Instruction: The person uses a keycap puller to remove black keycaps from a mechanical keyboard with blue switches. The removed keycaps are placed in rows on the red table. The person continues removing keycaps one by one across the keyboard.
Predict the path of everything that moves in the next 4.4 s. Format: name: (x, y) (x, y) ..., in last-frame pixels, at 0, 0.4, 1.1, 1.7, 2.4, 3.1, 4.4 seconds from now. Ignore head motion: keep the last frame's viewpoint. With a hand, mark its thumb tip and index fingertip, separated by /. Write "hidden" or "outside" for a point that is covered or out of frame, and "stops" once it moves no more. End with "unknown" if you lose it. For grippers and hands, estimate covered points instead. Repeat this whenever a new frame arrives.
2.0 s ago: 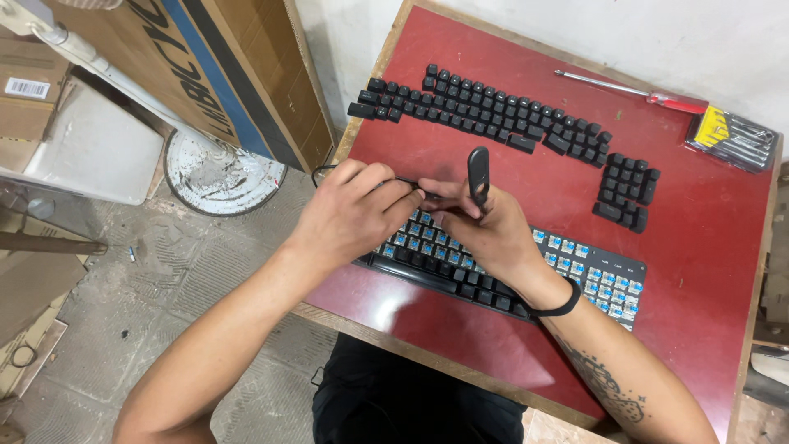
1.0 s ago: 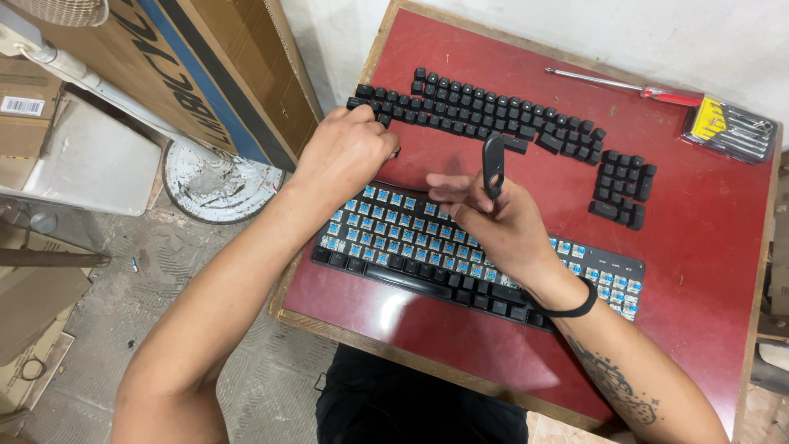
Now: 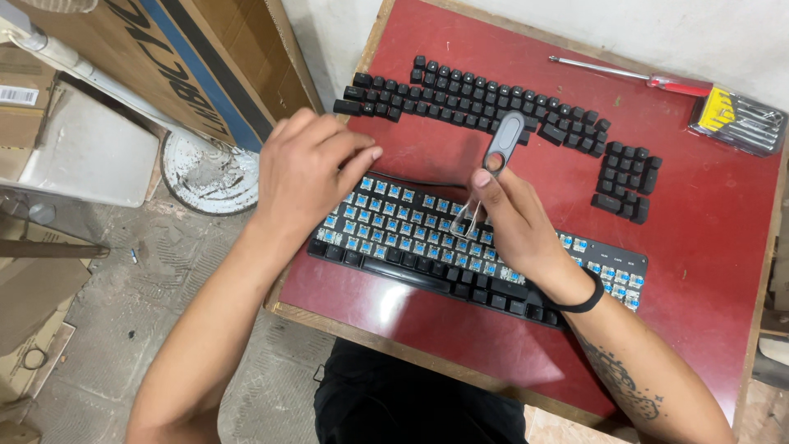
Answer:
black-handled wire keycap puller: (497, 158) (459, 207) (413, 230) (414, 240) (458, 231) (470, 202) (505, 191)
black keycap: hidden hidden (390, 256) (391, 257) (403, 236) (417, 226) (437, 212)
left hand: (376, 149)/(368, 146) (387, 262)/(385, 254) (390, 271)/(386, 267) (391, 269)/(387, 267) (402, 250)/(391, 237) (406, 240)/(405, 229) (391, 254)/(393, 254)
right hand: (481, 171)/(469, 208) (428, 220)/(429, 216) (395, 246)/(389, 237) (397, 247)/(392, 246) (426, 236)/(418, 227) (408, 239)/(459, 242) (424, 224)/(483, 231)

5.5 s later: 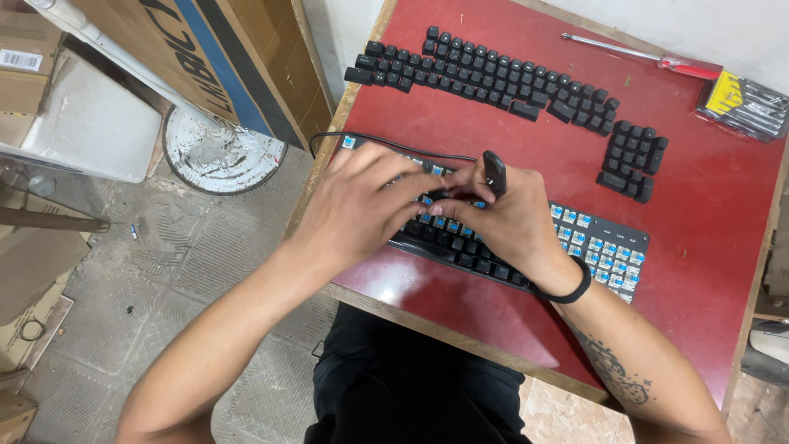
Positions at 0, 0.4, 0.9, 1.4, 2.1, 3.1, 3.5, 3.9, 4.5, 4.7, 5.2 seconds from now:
black-handled wire keycap puller: (494, 175) (497, 172) (521, 150) (521, 154) (527, 134) (441, 202) (430, 215) (432, 211) (454, 183) (453, 174) (462, 160)
black keycap: (440, 192) (432, 188) (412, 122) (414, 108) (416, 87) stops
left hand: (424, 206)/(434, 183) (430, 191)/(426, 197) (412, 118)/(400, 121) (415, 89)/(397, 98) (407, 97)/(401, 101) (411, 235)/(402, 239) (413, 237)/(400, 239) (412, 235)/(401, 238) (423, 239)/(408, 216) (426, 235)/(418, 215) (424, 221)/(416, 215)
right hand: (433, 206)/(488, 209) (431, 206)/(483, 209) (460, 174)/(502, 188) (466, 173)/(505, 189) (514, 142)/(492, 171) (422, 216)/(417, 211) (417, 217)/(410, 221) (418, 217)/(413, 221) (432, 200)/(421, 198) (434, 199)/(424, 195) (447, 187)/(430, 185)

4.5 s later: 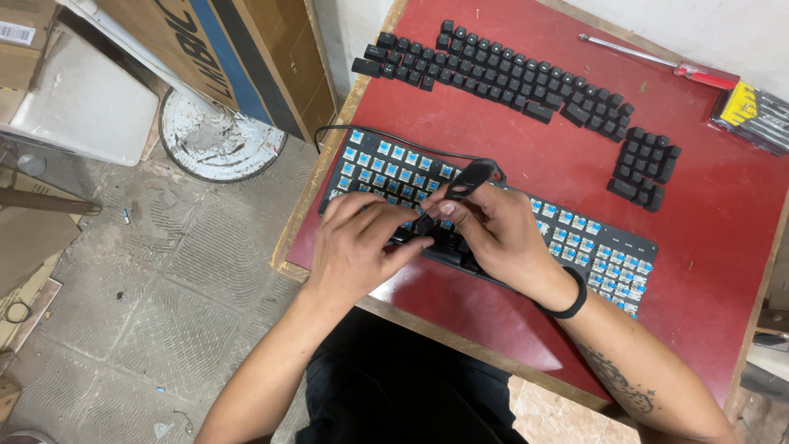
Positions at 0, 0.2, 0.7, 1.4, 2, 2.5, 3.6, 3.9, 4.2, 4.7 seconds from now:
black-handled wire keycap puller: (466, 183) (465, 174) (475, 160) (486, 151) (528, 125) (525, 132) (518, 134) (525, 131) (521, 134) (526, 130)
black keycap: (424, 224) (427, 223) (431, 218) (442, 212) (419, 136) (432, 103) (443, 89) stops
left hand: (429, 238)/(415, 214) (433, 235)/(426, 214) (431, 220)/(423, 214) (448, 226)/(443, 213) (415, 141)/(417, 130) (428, 100)/(422, 103) (438, 93)/(432, 88) (430, 94)/(418, 77) (423, 87)/(423, 77) (419, 78)/(427, 80)
right hand: (442, 199)/(430, 196) (444, 198)/(433, 194) (457, 187)/(440, 184) (463, 180)/(445, 179) (497, 155)/(483, 148) (497, 162)/(482, 155) (493, 163)/(477, 155) (497, 160)/(484, 152) stops

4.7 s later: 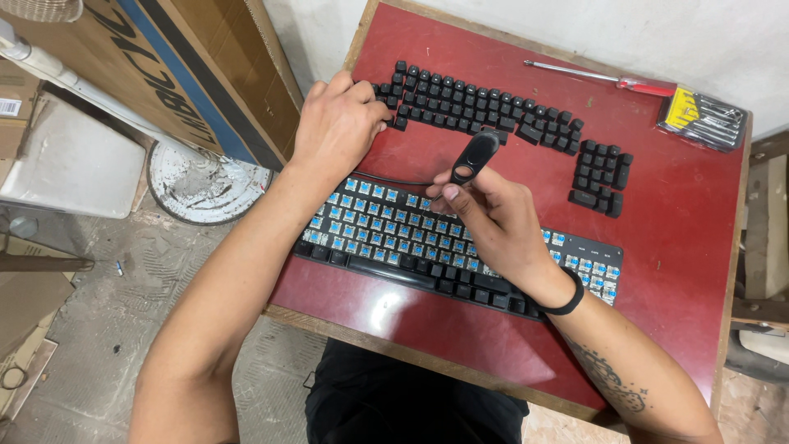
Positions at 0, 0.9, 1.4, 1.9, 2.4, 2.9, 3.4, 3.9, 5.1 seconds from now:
black-handled wire keycap puller: (472, 159) (456, 188) (424, 229) (423, 258) (440, 241) (455, 227) (484, 233) (479, 203) (496, 184)
black keycap: (408, 261) (408, 261) (408, 261) (408, 261) (407, 263) (407, 249) (388, 241) (427, 233) (446, 219)
left hand: (379, 116)/(386, 116) (400, 264)/(395, 259) (402, 272)/(391, 272) (402, 275)/(388, 272) (404, 276)/(391, 271) (406, 260)/(394, 251) (385, 246)/(380, 237) (414, 242)/(415, 237) (398, 260)/(409, 257)
right hand: (449, 190)/(439, 182) (438, 214)/(439, 201) (415, 251)/(418, 236) (408, 260)/(401, 256) (419, 250)/(415, 247) (429, 242)/(420, 230) (448, 237)/(440, 240) (421, 248)/(469, 244) (439, 231)/(491, 225)

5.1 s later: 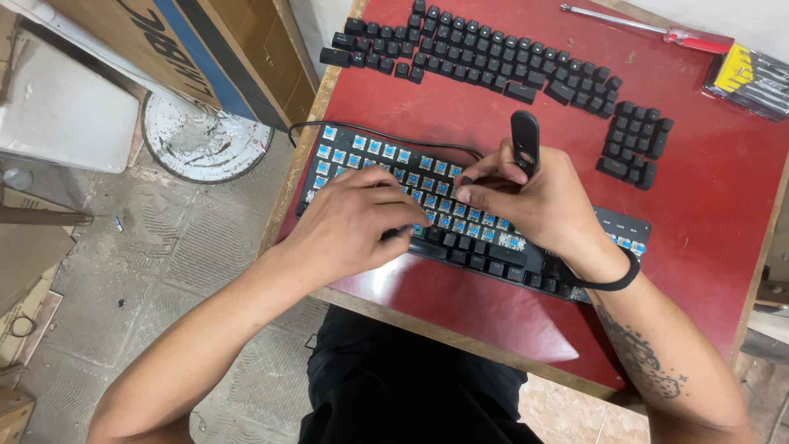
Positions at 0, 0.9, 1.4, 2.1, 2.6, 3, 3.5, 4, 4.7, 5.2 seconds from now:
black-handled wire keycap puller: (525, 143) (530, 144) (533, 144) (510, 159) (507, 169) (516, 161) (555, 131) (553, 135) (537, 123) (472, 202)
black keycap: (464, 181) (465, 180) (468, 180) (459, 187) (458, 188) (453, 179) (428, 116) (429, 85) (432, 77) (433, 79)
left hand: (411, 224)/(423, 221) (418, 228)/(416, 229) (415, 224)/(411, 225) (455, 191)/(458, 195) (453, 191)/(450, 200) (450, 178)/(447, 187) (418, 114)/(414, 119) (418, 90)/(416, 87) (420, 71)/(412, 81) (406, 166)/(392, 166)
right hand: (457, 193)/(515, 189) (459, 194)/(518, 190) (460, 193)/(523, 188) (459, 202)/(511, 194) (459, 200)/(507, 201) (455, 192)/(506, 195) (485, 160)/(532, 175) (485, 160)/(531, 178) (530, 155)/(517, 160) (454, 221)/(443, 219)

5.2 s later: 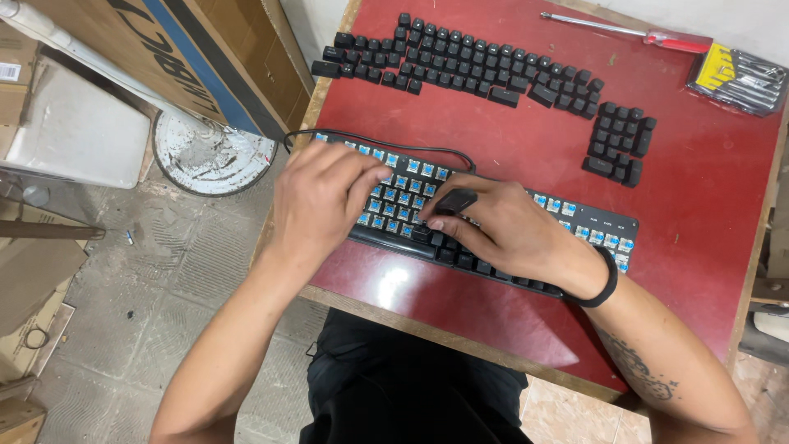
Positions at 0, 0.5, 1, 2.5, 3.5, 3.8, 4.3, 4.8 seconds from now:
black-handled wire keycap puller: (452, 202) (436, 225) (441, 222) (503, 224) (518, 228) (503, 165) (503, 155) (489, 165)
black keycap: (420, 234) (420, 234) (418, 238) (420, 199) (416, 184) (428, 188) (451, 195) (448, 202)
left hand: (390, 170)/(377, 171) (414, 252)/(409, 247) (410, 250)/(407, 247) (410, 201)/(414, 190) (406, 181)/(409, 178) (414, 184)/(418, 178) (445, 195)/(445, 188) (430, 199)/(428, 198)
right hand: (435, 221)/(426, 220) (422, 233)/(420, 232) (425, 228)/(417, 230) (450, 212)/(441, 216) (466, 212)/(449, 214) (480, 185)/(488, 207) (446, 209)/(497, 204) (439, 214)/(494, 211)

